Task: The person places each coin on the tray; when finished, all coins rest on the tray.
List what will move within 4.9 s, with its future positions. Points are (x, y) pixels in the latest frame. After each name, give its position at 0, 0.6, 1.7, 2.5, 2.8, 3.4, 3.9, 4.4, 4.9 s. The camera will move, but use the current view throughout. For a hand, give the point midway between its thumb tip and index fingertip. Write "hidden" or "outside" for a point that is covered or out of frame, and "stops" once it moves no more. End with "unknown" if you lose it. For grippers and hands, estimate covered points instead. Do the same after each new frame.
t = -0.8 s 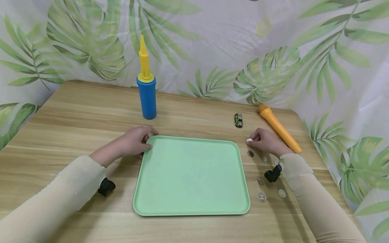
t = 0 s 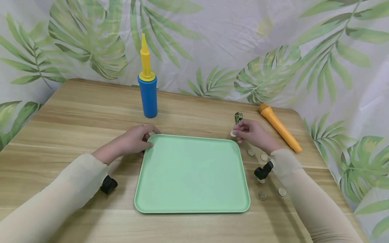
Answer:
silver coin: (233, 134) (189, 141) (165, 147) stops
right hand: (225, 132) (182, 140) (158, 148) (158, 146) (171, 145) (212, 139) (240, 148) (242, 152) (240, 152)

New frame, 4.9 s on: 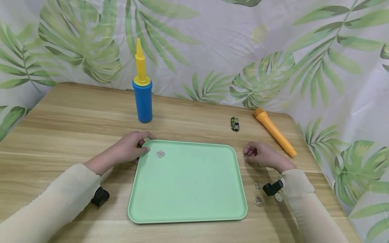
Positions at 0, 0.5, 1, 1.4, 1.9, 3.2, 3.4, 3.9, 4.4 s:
silver coin: (246, 157) (245, 156) (244, 156) (244, 156) (244, 156) (226, 145) (214, 146) (192, 154) (179, 153)
right hand: (236, 156) (236, 156) (236, 156) (236, 155) (237, 156) (217, 145) (207, 146) (185, 153) (171, 153)

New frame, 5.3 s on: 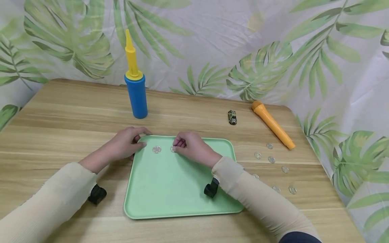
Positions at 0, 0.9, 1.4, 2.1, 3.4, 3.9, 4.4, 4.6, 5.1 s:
silver coin: (258, 155) hidden hidden (256, 153) (244, 145) (212, 147) (195, 149) (194, 149) (191, 148)
right hand: (167, 148) (213, 141) (242, 151) (247, 153) (234, 144) (204, 145) (188, 149) (186, 148) (183, 148)

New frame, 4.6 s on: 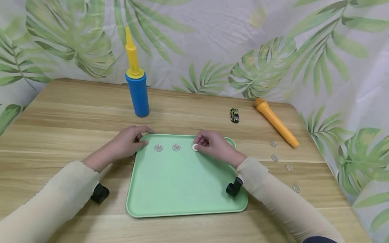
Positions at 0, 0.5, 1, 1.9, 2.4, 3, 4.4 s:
right hand: (188, 146) (185, 146) (185, 146) (228, 145) (261, 141) (262, 143) (258, 143)

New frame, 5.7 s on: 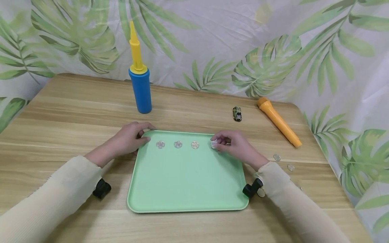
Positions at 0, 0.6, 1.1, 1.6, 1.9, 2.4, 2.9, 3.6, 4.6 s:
silver coin: (277, 157) (277, 157) (277, 157) (277, 157) (277, 157) hidden hidden (275, 156) (269, 144)
right hand: (205, 144) (202, 145) (202, 144) (202, 145) (202, 143) (226, 138) (261, 150) (265, 154) (259, 145)

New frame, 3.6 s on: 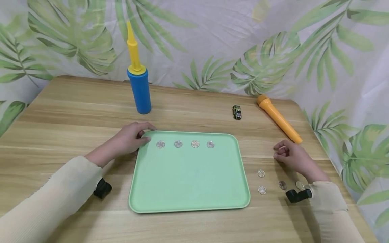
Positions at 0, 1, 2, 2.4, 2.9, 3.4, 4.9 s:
silver coin: (276, 154) (269, 142) (228, 141) (224, 144) stops
right hand: (266, 152) (260, 143) (219, 141) (215, 144) (215, 145) (216, 145) (248, 175)

